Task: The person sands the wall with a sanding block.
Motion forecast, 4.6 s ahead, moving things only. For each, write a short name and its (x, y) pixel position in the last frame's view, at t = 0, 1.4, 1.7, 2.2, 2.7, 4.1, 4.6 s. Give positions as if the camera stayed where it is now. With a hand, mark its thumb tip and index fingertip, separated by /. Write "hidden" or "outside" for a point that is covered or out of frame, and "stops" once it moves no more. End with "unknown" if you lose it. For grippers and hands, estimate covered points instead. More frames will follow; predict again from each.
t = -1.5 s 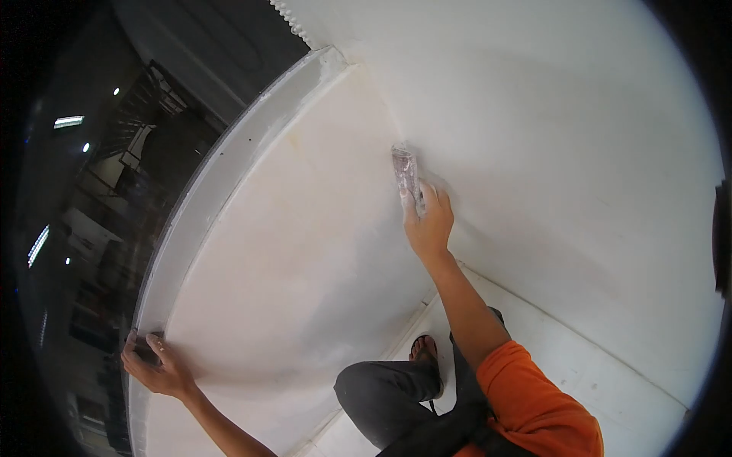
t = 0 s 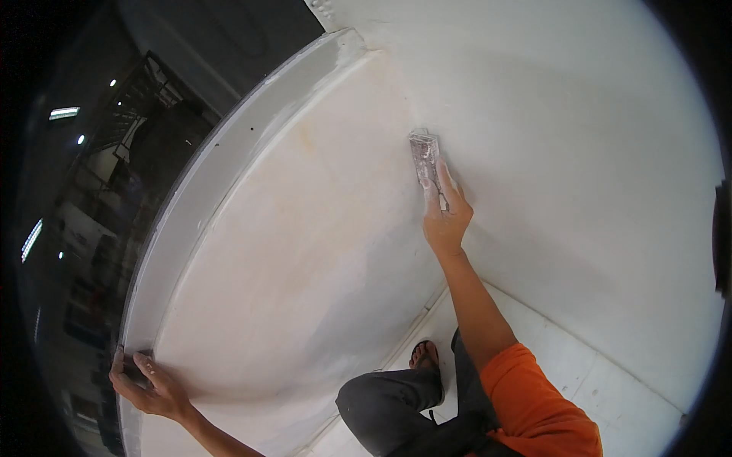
dusty sanding block with metal clamp: (429, 167) (424, 152) (398, 91) (405, 117) (400, 128) (378, 147) (385, 139)
right hand: (427, 176)/(436, 150) (426, 164)/(433, 138) (408, 119)/(414, 84) (411, 136)/(418, 101) (408, 144)/(413, 107) (390, 162)/(392, 126) (396, 153)/(402, 118)

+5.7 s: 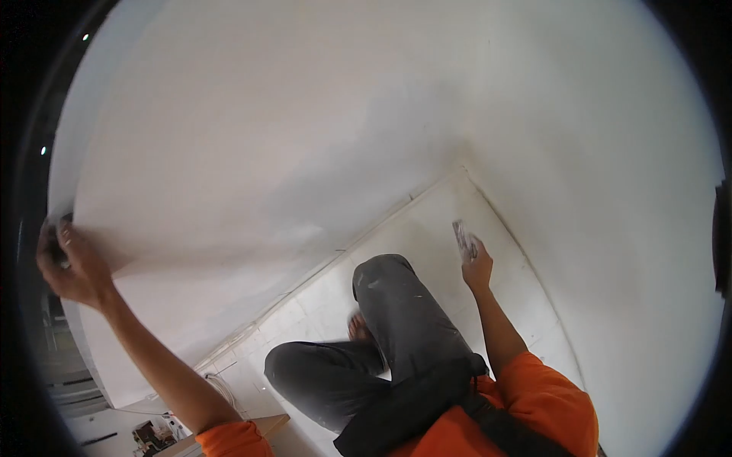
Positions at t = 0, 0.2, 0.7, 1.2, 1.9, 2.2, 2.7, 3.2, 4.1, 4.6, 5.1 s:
dusty sanding block with metal clamp: (464, 240) (470, 232) (457, 247) (473, 256) (486, 241) (468, 96) outside outside outside (118, 166) (122, 177)
black sanding block: (60, 242) hidden hidden hidden hidden (77, 231) (65, 239) stops
left hand: (62, 226)/(50, 226) (61, 231)/(54, 228) (57, 225)/(59, 227) (54, 226)/(54, 226) (52, 230)/(48, 229) (73, 215)/(58, 214) (59, 218)/(57, 223) (58, 222)/(54, 227) stops
right hand: (465, 251)/(470, 240) (469, 245)/(472, 231) (459, 257)/(465, 243) (470, 265)/(482, 252) (479, 241)/(489, 235) (457, 110)/(482, 81) outside outside (255, 32)/outside (161, 151)/(102, 138) (161, 155)/(104, 140)

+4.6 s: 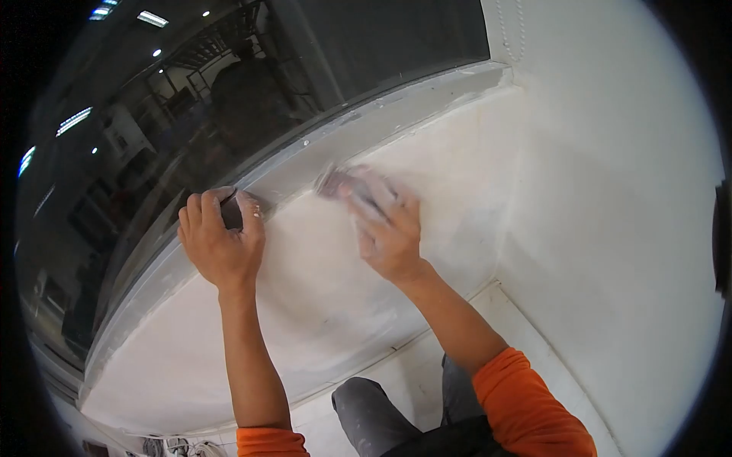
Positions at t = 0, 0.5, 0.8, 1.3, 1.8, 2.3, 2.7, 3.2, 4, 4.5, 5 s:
dusty sanding block with metal clamp: (351, 192) (346, 200) (367, 179) (360, 209) (379, 224) (435, 182) (410, 205) (488, 125) (431, 160) (508, 113) (503, 109)
black sanding block: (236, 210) (236, 209) (236, 210) (237, 213) (181, 258) stops
left hand: (242, 199)/(230, 198) (242, 198)/(230, 198) (241, 197)/(229, 196) (242, 202)/(227, 197) (184, 243)/(176, 237) (185, 241)/(178, 236) (183, 242)/(176, 238) stops
right hand: (380, 200)/(364, 171) (375, 203)/(358, 172) (380, 195)/(368, 158) (386, 217)/(368, 194) (410, 220)/(398, 194) (441, 201)/(434, 182) (426, 212)/(412, 195) (477, 150)/(479, 120) (463, 165)/(460, 132) (492, 137)/(498, 106) (503, 119)/(507, 88)

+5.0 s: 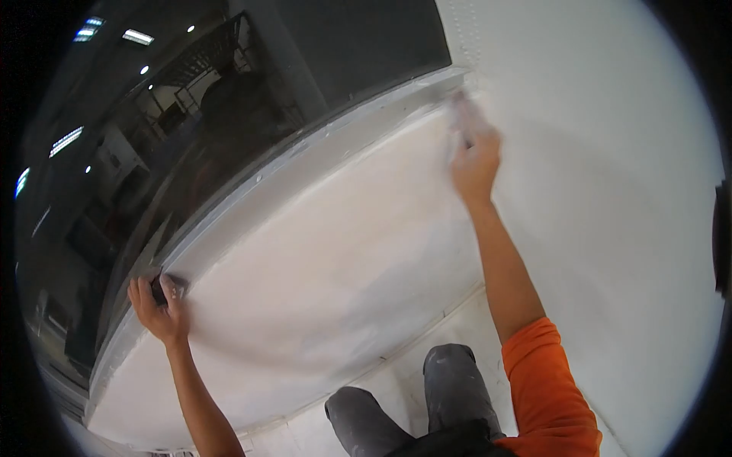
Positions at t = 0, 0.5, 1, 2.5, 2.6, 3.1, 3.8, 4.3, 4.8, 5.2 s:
dusty sanding block with metal clamp: (464, 121) (377, 155) (399, 171) (382, 245) (427, 172) (426, 147) (336, 289) (329, 277) (320, 257) (316, 283)
right hand: (466, 132)/(467, 98) (384, 186)/(370, 160) (399, 209)/(384, 182) (406, 236)/(393, 218) (429, 200)/(425, 174) (420, 181)/(416, 148) (360, 280)/(332, 278) (345, 277)/(323, 281) (333, 271)/(309, 267) (333, 283)/(310, 281)

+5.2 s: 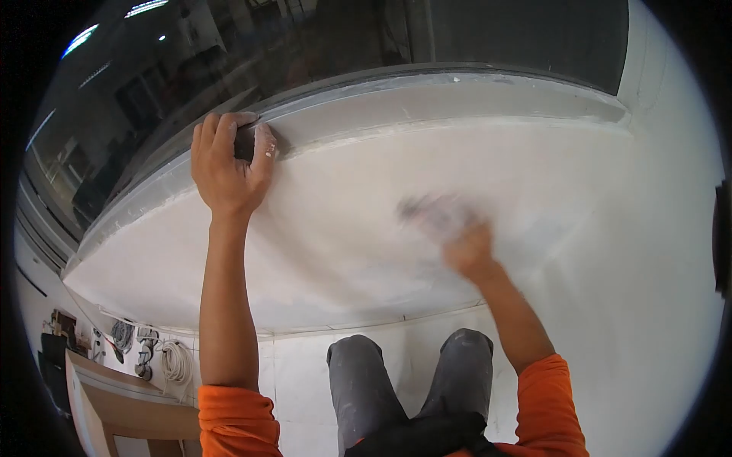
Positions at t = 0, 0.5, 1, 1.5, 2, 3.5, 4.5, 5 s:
dusty sanding block with metal clamp: (431, 215) (526, 146) (560, 157) (566, 151) (607, 151) (576, 169) (487, 157) (324, 182)
black sanding block: (250, 142) (252, 143) (252, 142) (253, 143) (254, 142) (252, 140) (163, 192) (165, 195)
left hand: (261, 128)/(252, 123) (263, 130)/(251, 124) (263, 128)/(251, 123) (261, 128)/(250, 124) (261, 128)/(251, 122) (261, 125)/(251, 122) (167, 178)/(160, 169) (172, 184)/(162, 171)
right hand: (447, 223)/(430, 210) (502, 168)/(510, 133) (538, 162)/(561, 138) (539, 161)/(565, 132) (585, 154)/(610, 130) (561, 188)/(576, 165) (456, 169)/(485, 138) (347, 204)/(337, 162)

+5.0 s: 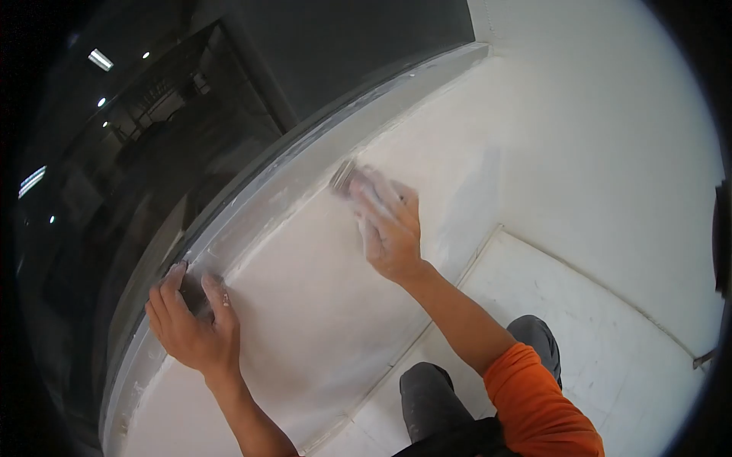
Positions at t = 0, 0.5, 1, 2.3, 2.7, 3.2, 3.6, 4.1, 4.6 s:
dusty sanding block with metal clamp: (360, 190) (407, 147) (441, 113) (407, 132) (424, 132) (405, 158) (421, 134) (394, 150) (351, 234)
right hand: (383, 198)/(370, 162) (406, 169)/(399, 138) (431, 138)/(428, 104) (408, 152)/(405, 117) (422, 156)/(418, 127) (416, 179)/(416, 149) (418, 161)/(420, 132) (395, 193)/(381, 172) (367, 236)/(348, 219)

